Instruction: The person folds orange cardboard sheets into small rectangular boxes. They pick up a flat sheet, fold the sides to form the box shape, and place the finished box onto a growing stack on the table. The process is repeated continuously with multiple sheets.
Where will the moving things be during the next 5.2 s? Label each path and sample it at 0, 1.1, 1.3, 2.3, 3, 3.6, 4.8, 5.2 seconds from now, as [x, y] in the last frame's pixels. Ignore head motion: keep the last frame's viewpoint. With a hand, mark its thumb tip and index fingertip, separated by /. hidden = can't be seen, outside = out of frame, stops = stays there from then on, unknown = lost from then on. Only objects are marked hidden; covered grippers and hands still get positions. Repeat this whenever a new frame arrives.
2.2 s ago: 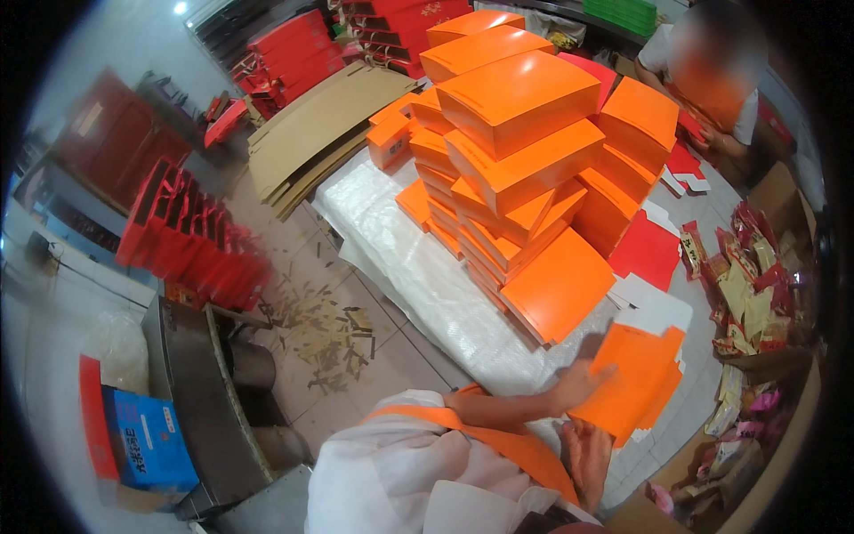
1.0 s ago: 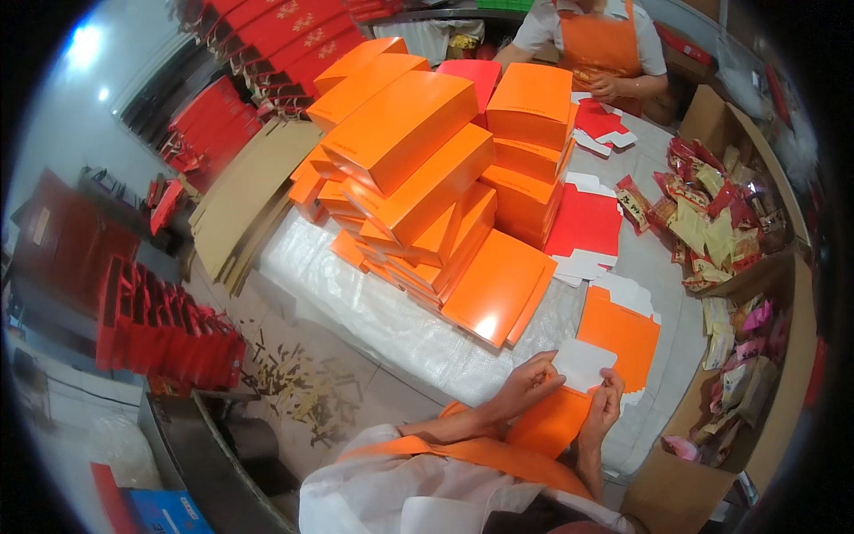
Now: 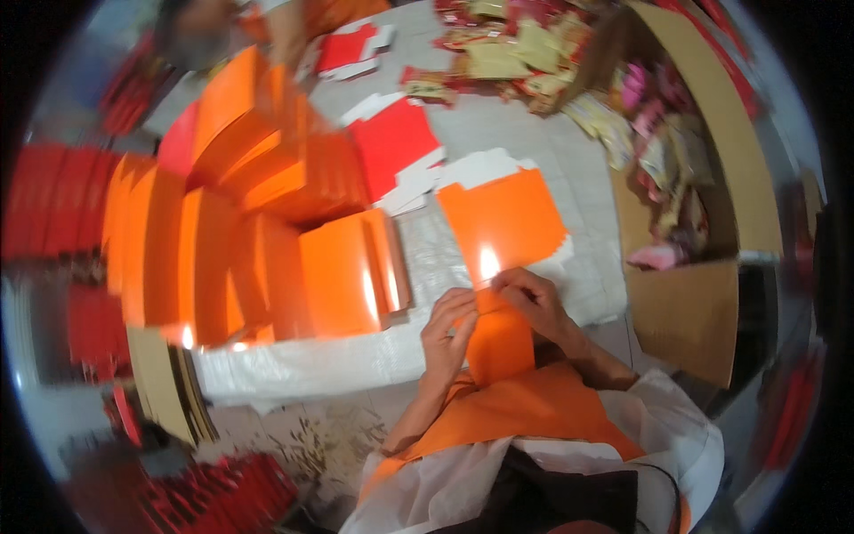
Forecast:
orange cardboard box: [500, 340] [486, 252] [483, 258] [492, 271] [490, 279] [495, 276] [503, 267] [500, 269]
yellow wrapped pastry packet: [604, 131] [588, 171] [537, 201] hidden hidden hidden hidden hidden
left hand: [478, 315]/[475, 309] [442, 282]/[421, 270] [443, 280]/[427, 268] [461, 299]/[433, 276] [457, 297]/[433, 279] [457, 304]/[431, 280] [460, 291]/[435, 271] [461, 297]/[437, 275]
right hand: [506, 291]/[501, 288] [601, 166]/[608, 149] [544, 195]/[549, 175] [546, 241]/[536, 245] [542, 234]/[536, 241] [581, 106]/[584, 88] outside [510, 66]/[507, 27]

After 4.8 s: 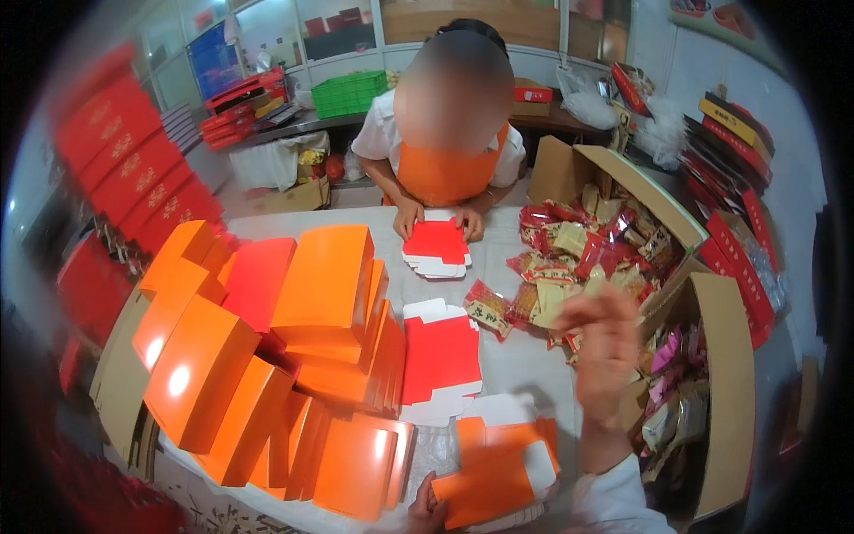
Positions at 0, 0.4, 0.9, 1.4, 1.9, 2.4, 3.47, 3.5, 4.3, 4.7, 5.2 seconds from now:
orange cardboard box: [488, 485] [483, 487] [490, 485] [491, 533] outside outside [484, 528] [484, 529] outside [461, 504] [345, 466]
left hand: [443, 494]/[426, 471] [442, 500]/[427, 476] [458, 510]/[434, 484] [467, 510]/[467, 487] [480, 495]/[492, 493] [482, 511]/[481, 503] [491, 497]/[492, 492] [490, 497]/[492, 492] [478, 515]/[480, 503] [423, 503]/[435, 499] [463, 492]/[448, 472]
right hand: [589, 331]/[601, 280] [565, 367]/[577, 327] [542, 474]/[550, 452] [522, 488]/[521, 479] [534, 497]/[512, 511] [533, 500]/[531, 500] [522, 493]/[519, 492] [522, 493]/[519, 493] [516, 523]/[522, 497] [514, 475]/[525, 443] [510, 475]/[526, 449]

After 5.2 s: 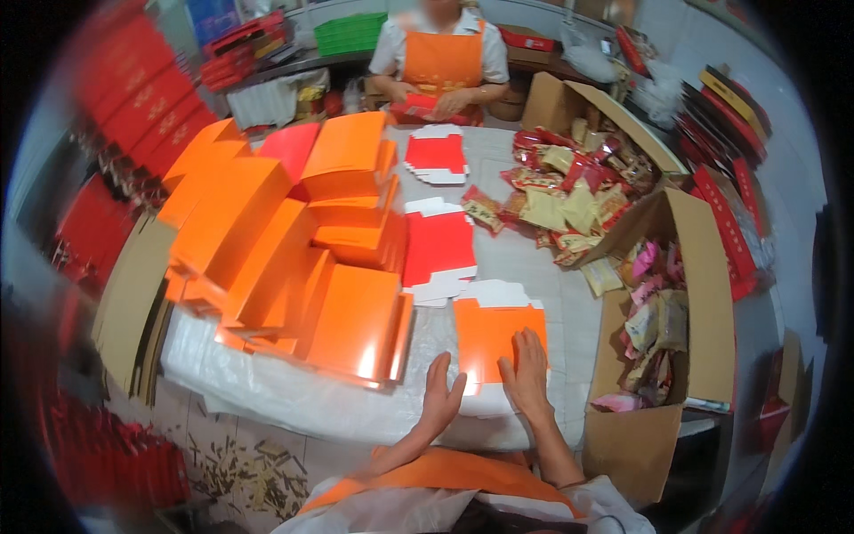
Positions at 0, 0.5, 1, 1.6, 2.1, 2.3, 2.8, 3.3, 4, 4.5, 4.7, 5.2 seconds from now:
orange cardboard box sheet: [499, 339] [499, 339] [499, 339] [499, 339] [504, 346] [505, 346] [508, 344] [465, 349] [475, 420] stops
left hand: [462, 377]/[447, 357] [487, 373]/[461, 344] [492, 369]/[469, 339] [495, 369]/[474, 338] [476, 333]/[484, 336] [475, 337]/[488, 341] [490, 352]/[468, 330] [447, 355]/[435, 332] [461, 395]/[464, 395] [456, 388]/[456, 386] [463, 388]/[457, 385] [467, 389]/[468, 383]
right hand: [506, 360]/[521, 334] [500, 370]/[513, 344] [502, 362]/[517, 335] [503, 368]/[517, 341] [528, 386]/[531, 373] [533, 392]/[519, 387] [483, 389]/[488, 373] [488, 438]/[474, 434] [492, 404]/[488, 406] [505, 387]/[505, 380] [507, 384]/[510, 376] [500, 386]/[497, 381]

